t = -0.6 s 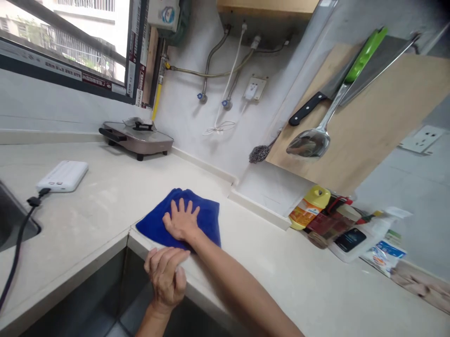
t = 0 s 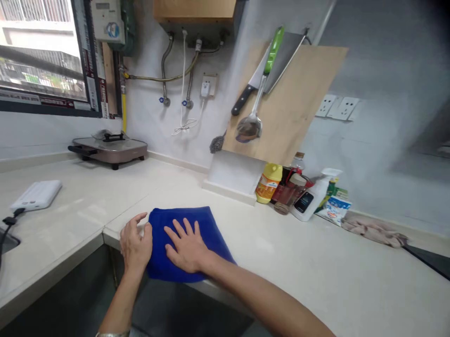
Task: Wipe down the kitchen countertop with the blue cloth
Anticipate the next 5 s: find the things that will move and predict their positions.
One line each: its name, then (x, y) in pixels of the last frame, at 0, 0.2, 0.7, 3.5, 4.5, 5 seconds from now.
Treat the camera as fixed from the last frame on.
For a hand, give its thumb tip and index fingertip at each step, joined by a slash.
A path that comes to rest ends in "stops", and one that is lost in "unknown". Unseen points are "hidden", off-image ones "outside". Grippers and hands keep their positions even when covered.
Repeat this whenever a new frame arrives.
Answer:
blue cloth: (186, 243) (219, 258) (314, 297) (277, 240) (173, 198) (183, 186)
left hand: (146, 222)/(146, 214) (167, 215)/(170, 213) (161, 203)/(161, 203) unknown
right hand: (164, 247)/(165, 227) (201, 265)/(196, 241) (301, 312)/(283, 278) (259, 230)/(263, 221) (161, 200)/(159, 191) (174, 183)/(177, 179)

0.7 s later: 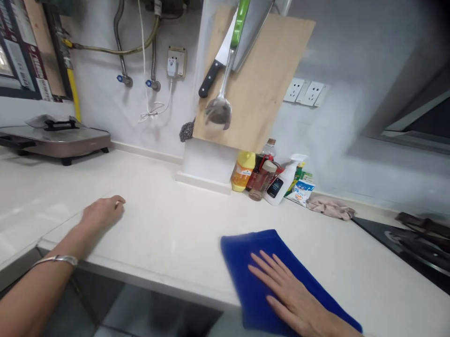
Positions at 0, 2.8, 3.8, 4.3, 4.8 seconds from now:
blue cloth: (278, 284) (248, 229) (139, 196) (155, 181) (150, 190)
right hand: (266, 299)/(250, 269) (232, 221)/(237, 211) (124, 199)/(123, 190) (143, 179)/(147, 173) (136, 191)/(143, 182)

